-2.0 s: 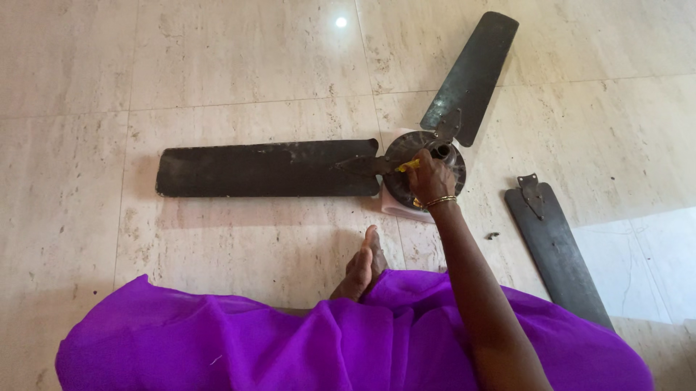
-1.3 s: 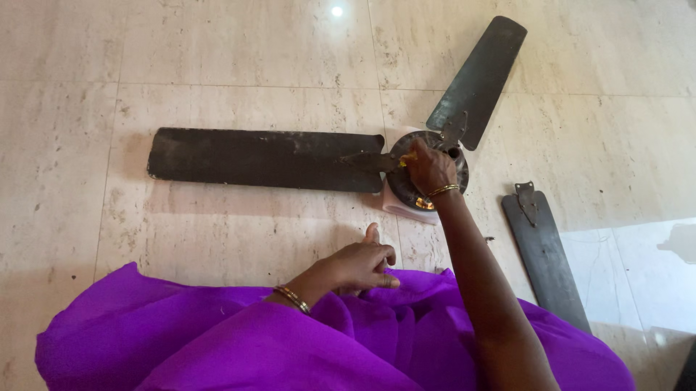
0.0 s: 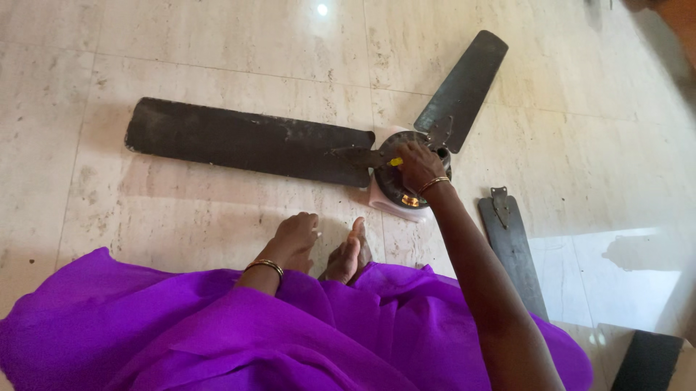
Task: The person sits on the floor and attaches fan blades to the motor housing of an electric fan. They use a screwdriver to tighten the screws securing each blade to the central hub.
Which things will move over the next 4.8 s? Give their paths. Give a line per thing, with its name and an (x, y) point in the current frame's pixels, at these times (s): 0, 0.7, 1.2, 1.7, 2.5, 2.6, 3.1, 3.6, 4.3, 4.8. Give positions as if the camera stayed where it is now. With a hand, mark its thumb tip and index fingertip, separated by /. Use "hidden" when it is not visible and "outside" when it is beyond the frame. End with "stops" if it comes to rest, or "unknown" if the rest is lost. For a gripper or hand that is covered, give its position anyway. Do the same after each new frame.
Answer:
left hand: (321, 234)/(313, 228) (295, 177)/(294, 182) stops
right hand: (400, 163)/(398, 150) (409, 169)/(409, 164) (407, 170)/(405, 161) (403, 167)/(399, 160) (394, 148)/(407, 156) (393, 151)/(409, 158) (397, 167)/(404, 159) (391, 164)/(405, 164) (391, 163)/(405, 159) (393, 163)/(398, 155)

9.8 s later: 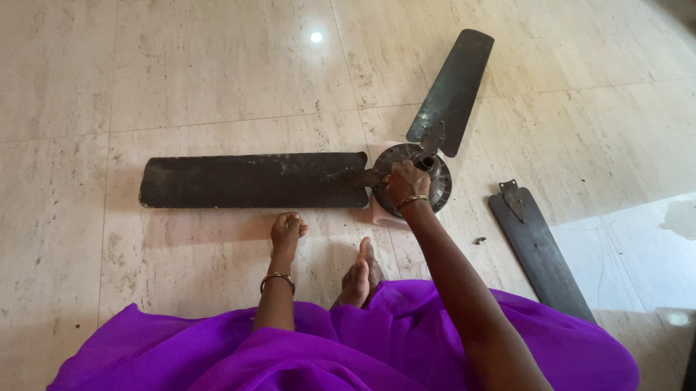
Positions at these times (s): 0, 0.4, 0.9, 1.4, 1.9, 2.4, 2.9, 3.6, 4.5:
yellow-handled screwdriver: (388, 178) (385, 178) (385, 177) (398, 164) (391, 163) stops
right hand: (389, 179)/(398, 173) (387, 180)/(391, 173) (387, 180)/(391, 172) (405, 166)/(400, 163) (402, 162)/(392, 159) (404, 165)/(389, 160) (405, 164)/(390, 160) (404, 165)/(387, 155) (395, 164)/(385, 155)

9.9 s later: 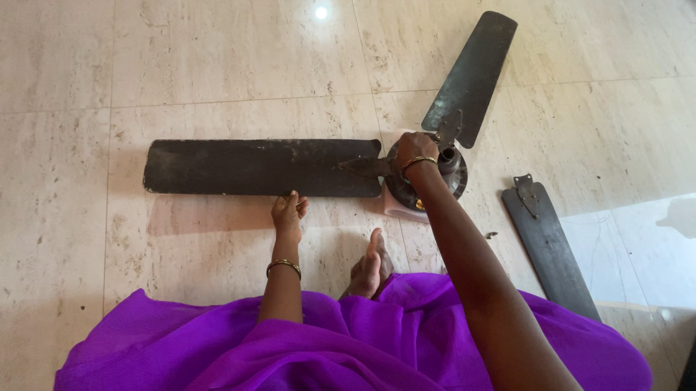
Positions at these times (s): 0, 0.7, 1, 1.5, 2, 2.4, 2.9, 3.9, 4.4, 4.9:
yellow-handled screwdriver: hidden hidden hidden hidden hidden hidden hidden (400, 159) (456, 211) (482, 209)
left hand: (295, 190)/(297, 196) (295, 191)/(296, 197) (295, 191)/(296, 196) (294, 191)/(296, 197) (294, 192)/(295, 197) (293, 191)/(294, 197) (292, 191)/(294, 197) (292, 189)/(293, 195) (297, 192)/(297, 197) (351, 225)/(348, 226)
right hand: (403, 155)/(408, 151) (402, 152)/(408, 150) (401, 154)/(407, 151) (402, 154)/(407, 151) (403, 149)/(408, 149) (403, 147)/(408, 149) (399, 149)/(407, 149) (399, 158)/(412, 161) (454, 212)/(463, 214) (481, 210)/(486, 215)

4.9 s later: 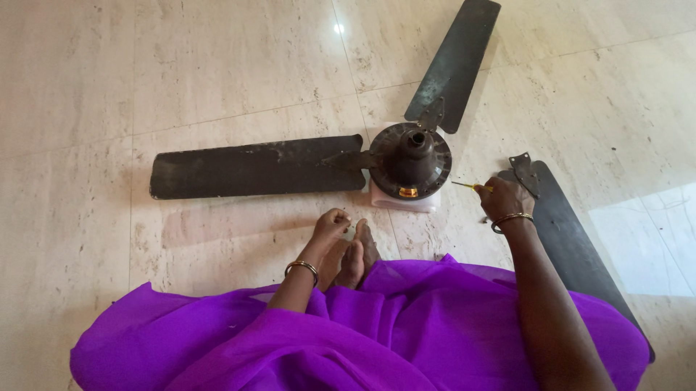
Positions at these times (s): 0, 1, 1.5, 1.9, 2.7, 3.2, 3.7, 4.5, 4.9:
yellow-handled screwdriver: (478, 187) (466, 194) (451, 222) (449, 232) (444, 219) (449, 216) (476, 176) (454, 173) (450, 173)
left hand: (350, 218)/(349, 219) (359, 219)/(351, 221) (357, 218)/(350, 221) (355, 217)/(348, 216) (376, 216)/(374, 217) (377, 221)/(375, 221) (380, 218)/(378, 218) (393, 204)/(370, 192) (394, 214)/(380, 202)
right hand: (476, 188)/(485, 193) (471, 199)/(471, 195) (464, 226)/(463, 220) (462, 232)/(460, 225) (458, 224)/(453, 216) (463, 221)/(460, 215) (464, 186)/(470, 183) (439, 173)/(447, 169) (435, 173)/(445, 166)

